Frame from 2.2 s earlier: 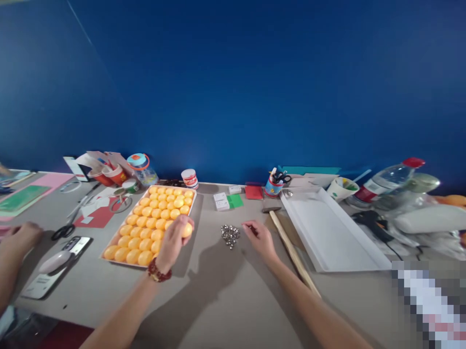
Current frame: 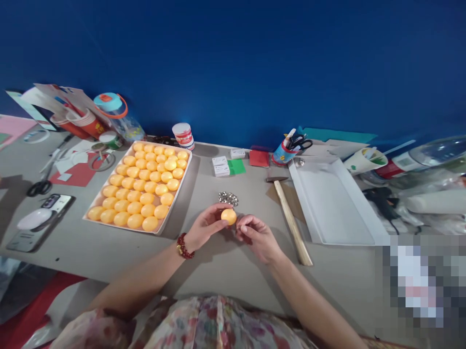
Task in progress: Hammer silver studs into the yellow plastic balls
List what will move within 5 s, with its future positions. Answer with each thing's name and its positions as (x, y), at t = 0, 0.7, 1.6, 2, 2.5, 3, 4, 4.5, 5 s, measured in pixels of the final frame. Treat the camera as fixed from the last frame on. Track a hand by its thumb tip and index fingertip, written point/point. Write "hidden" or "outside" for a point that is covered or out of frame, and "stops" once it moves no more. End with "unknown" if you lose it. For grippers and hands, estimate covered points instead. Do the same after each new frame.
left hand: (228, 222)/(231, 208) (233, 234)/(232, 218) (231, 233)/(233, 216) (231, 233)/(234, 215) (232, 233)/(233, 215) (231, 231)/(233, 214) (231, 227)/(232, 213) stops

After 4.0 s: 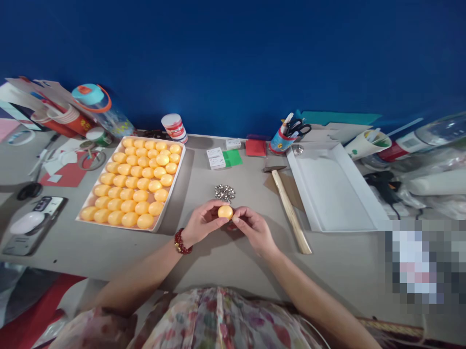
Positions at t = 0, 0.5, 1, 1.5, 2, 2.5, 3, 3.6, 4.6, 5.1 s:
yellow plastic ball: (225, 212) (226, 212) (225, 211) (225, 211) (225, 210) (223, 210) (215, 202) (206, 193) stops
wooden-handled hammer: (289, 208) (289, 208) (289, 208) (289, 208) (289, 208) (289, 208) (290, 207) (248, 211) stops
silver stud: hidden hidden hidden hidden hidden (227, 216) (218, 205) (211, 192) (212, 193) hidden
left hand: (227, 220)/(228, 206) (227, 220)/(228, 206) (227, 219)/(227, 206) (227, 218)/(228, 204) (227, 217)/(227, 204) (223, 213)/(225, 203) (213, 206)/(218, 194) (204, 195)/(206, 187) (206, 196)/(208, 188) (206, 197)/(210, 187)
right hand: (235, 218)/(235, 220) (234, 218)/(235, 219) (234, 217)/(235, 218) (234, 216)/(234, 218) (234, 215)/(234, 217) (253, 208)/(252, 197) (286, 201)/(285, 189) (251, 219)/(246, 211) (254, 219)/(245, 209) (254, 217)/(246, 207)

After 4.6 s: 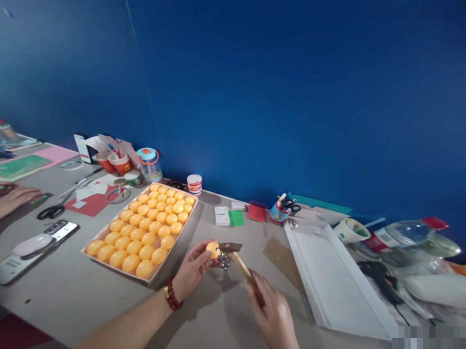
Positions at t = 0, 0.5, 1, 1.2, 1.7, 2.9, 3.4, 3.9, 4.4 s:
wooden-handled hammer: (249, 277) (249, 278) (249, 280) (245, 282) (247, 282) (249, 281) (253, 284) (260, 281) (284, 281)
right hand: (253, 287)/(245, 273) (253, 285)/(247, 272) (251, 289)/(244, 273) (249, 290)/(242, 274) (248, 288)/(242, 273) (251, 286)/(243, 272) (248, 285)/(244, 270) (256, 282)/(250, 267) (280, 272)/(275, 260)

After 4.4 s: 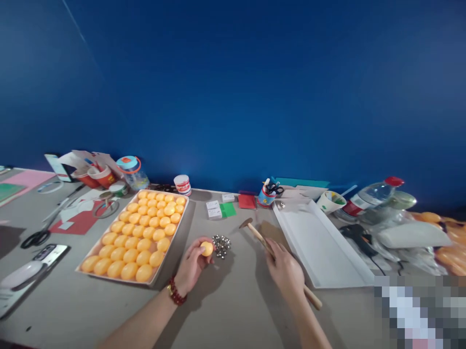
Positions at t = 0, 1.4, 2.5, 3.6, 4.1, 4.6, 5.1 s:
yellow plastic ball: (206, 248) (212, 252) (216, 254) (219, 259) stops
silver stud: hidden (211, 254) (215, 257) (219, 261) stops
left hand: (206, 248)/(210, 244) (211, 255)/(213, 245) (213, 258)/(216, 246) (219, 267)/(219, 251) stops
right hand: (271, 251)/(266, 241) (230, 254)/(226, 256) (228, 262)/(228, 261) stops

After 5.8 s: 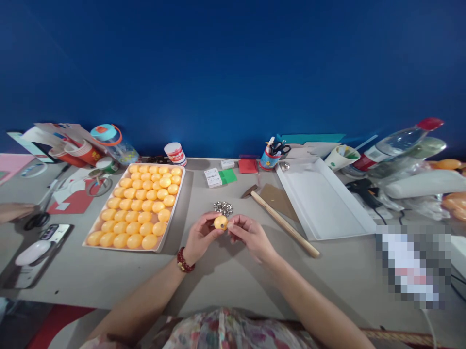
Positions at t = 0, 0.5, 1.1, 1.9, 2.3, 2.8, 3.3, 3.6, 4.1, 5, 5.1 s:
yellow plastic ball: (221, 224) (221, 224) (221, 224) (221, 224) (221, 225) (219, 221) (214, 217) (212, 216) (209, 215) stops
wooden-handled hammer: (280, 221) (280, 221) (280, 221) (280, 221) (280, 221) (280, 221) (280, 220) (278, 213) (259, 221) (248, 229) (250, 227)
silver stud: (222, 226) (223, 226) (223, 226) (223, 226) (223, 226) (218, 222) (214, 217) (212, 217) (210, 216) hidden hidden
silver stud: hidden hidden hidden hidden (227, 227) (222, 222) (217, 219) (216, 218) (213, 215) hidden hidden
left hand: (222, 230)/(220, 217) (223, 231)/(221, 217) (223, 230)/(221, 217) (223, 230)/(221, 217) (224, 231)/(221, 217) (219, 226)/(219, 214) (214, 221)/(215, 209) (215, 222)/(214, 207) (211, 216)/(213, 207) (207, 215)/(210, 205) (207, 215)/(210, 205)
right hand: (230, 225)/(230, 228) (230, 226)/(231, 228) (229, 225)/(229, 228) (229, 224)/(229, 228) (228, 225)/(230, 228) (244, 214)/(241, 211) (273, 212)/(269, 208) (272, 207)/(266, 202) (251, 219)/(247, 213) (245, 227)/(238, 222) (245, 228)/(238, 222)

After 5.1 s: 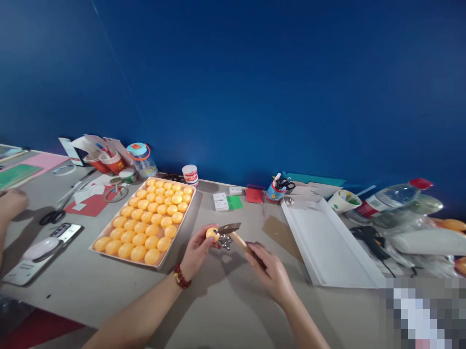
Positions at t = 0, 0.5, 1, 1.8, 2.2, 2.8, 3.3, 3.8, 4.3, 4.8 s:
wooden-handled hammer: (254, 256) (253, 257) (252, 256) (262, 252) (264, 249) (247, 258) (245, 258) (253, 256) (261, 247) (262, 246)
right hand: (249, 256)/(242, 249) (249, 256)/(242, 248) (249, 255)/(243, 249) (256, 249)/(251, 242) (258, 244)/(253, 238) (247, 261)/(239, 252) (246, 260)/(238, 253) (250, 256)/(244, 247) (258, 246)/(255, 239) (258, 245)/(254, 238)

